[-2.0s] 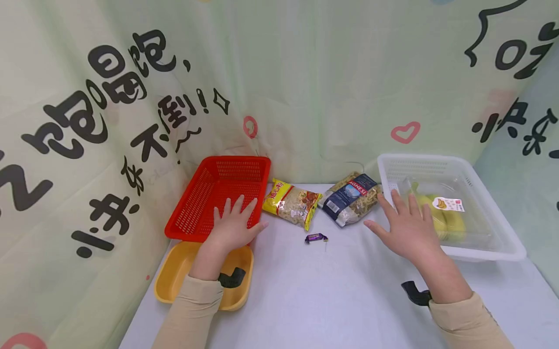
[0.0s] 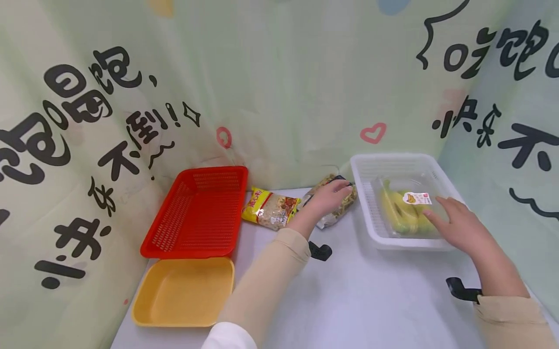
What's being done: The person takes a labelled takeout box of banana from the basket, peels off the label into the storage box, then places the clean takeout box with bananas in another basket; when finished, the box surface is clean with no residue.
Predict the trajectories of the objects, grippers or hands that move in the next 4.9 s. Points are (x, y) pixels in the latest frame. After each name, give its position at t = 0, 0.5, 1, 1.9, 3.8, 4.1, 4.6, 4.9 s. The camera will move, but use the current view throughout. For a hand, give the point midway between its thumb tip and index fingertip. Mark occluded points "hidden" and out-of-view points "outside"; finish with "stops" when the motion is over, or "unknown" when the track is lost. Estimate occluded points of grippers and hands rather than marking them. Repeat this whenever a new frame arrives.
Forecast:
clear plastic box of bananas: (411, 205) (411, 205) (411, 205) (407, 206) (388, 185) (373, 186) (343, 193) (329, 199)
white banana label sticker: (417, 198) (417, 198) (417, 198) (410, 196) (389, 174) (375, 176) (344, 183) (331, 189)
left hand: (357, 184) (382, 183) (391, 176) (388, 183) (366, 173) (349, 175) (322, 181) (309, 187)
right hand: (434, 202) (445, 202) (444, 203) (435, 197) (423, 183) (410, 185) (379, 194) (365, 200)

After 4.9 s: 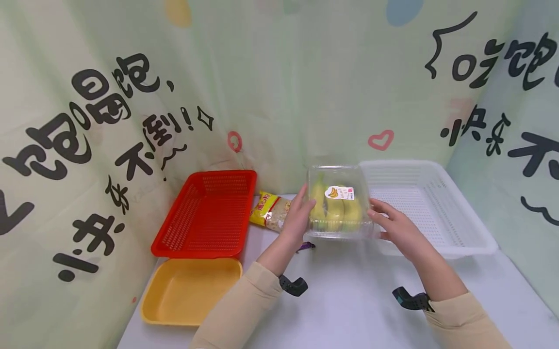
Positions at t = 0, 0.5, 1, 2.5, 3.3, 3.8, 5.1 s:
clear plastic box of bananas: (338, 203) (327, 206) (321, 214) (317, 228) (318, 223) (315, 224) (316, 235)
white banana label sticker: (340, 193) (327, 197) (321, 205) (320, 217) (320, 214) (314, 216) (309, 230)
left hand: (317, 190) (304, 196) (296, 202) (289, 209) (280, 215) stops
right hand: (373, 204) (363, 205) (355, 181) (348, 190) (360, 194) (360, 202) (353, 201)

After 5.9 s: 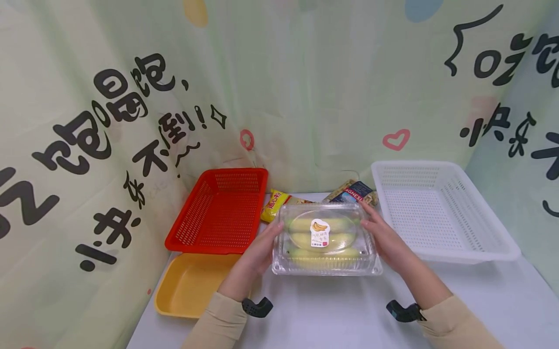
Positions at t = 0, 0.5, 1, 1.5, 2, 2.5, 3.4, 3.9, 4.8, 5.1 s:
clear plastic box of bananas: (325, 239) (329, 247) (330, 268) (329, 276) stops
white banana label sticker: (320, 233) (324, 240) (324, 261) (323, 269) (322, 266) (322, 265) (322, 265) (321, 266) (321, 258) (321, 260)
left hand: (289, 214) (289, 221) (290, 242) (291, 249) stops
right hand: (367, 208) (372, 214) (371, 234) (369, 242) (367, 242) (366, 238) (333, 266) (332, 275) (330, 259) (330, 264)

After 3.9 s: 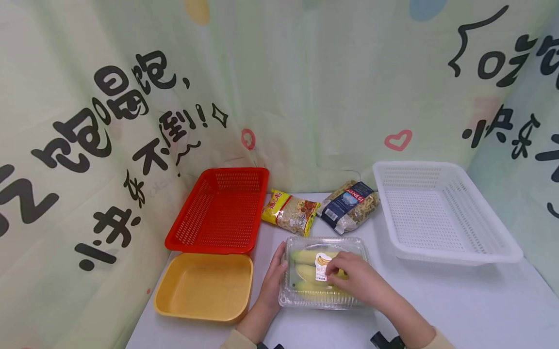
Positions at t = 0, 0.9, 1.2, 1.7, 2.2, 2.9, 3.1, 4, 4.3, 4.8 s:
white banana label sticker: (322, 267) (322, 259) (322, 261) (323, 259) (325, 256) (324, 250) (321, 251) (330, 257) (327, 257) (321, 249)
right hand: (334, 276) (332, 260) (332, 265) (334, 263) (338, 256) (334, 251) (335, 250) (337, 252) (334, 252) (326, 244)

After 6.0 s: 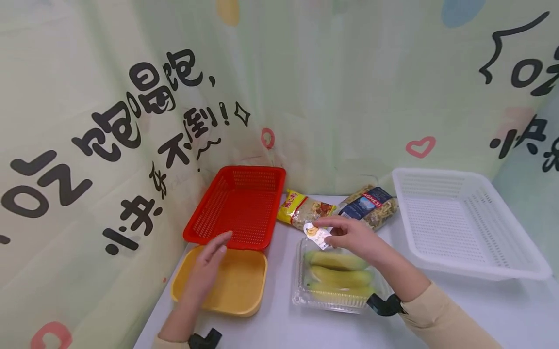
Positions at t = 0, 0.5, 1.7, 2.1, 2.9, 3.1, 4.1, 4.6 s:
white banana label sticker: (318, 236) (314, 235) (301, 237) (287, 239) (252, 244) (243, 247) (212, 274) (211, 278)
yellow plastic tray: (220, 281) (220, 281) (230, 283) stops
left hand: (238, 239) (185, 244) (207, 256) stops
right hand: (325, 232) (321, 231) (308, 234) (295, 235) (262, 241) (254, 244) (225, 269) (224, 273)

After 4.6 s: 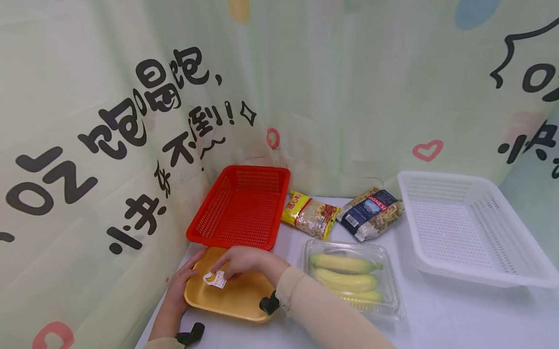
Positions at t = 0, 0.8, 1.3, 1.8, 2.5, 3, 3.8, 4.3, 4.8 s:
right hand: (227, 274) (230, 276) (230, 277) (228, 279) (234, 277) (236, 276) (243, 273) (315, 249) (373, 249)

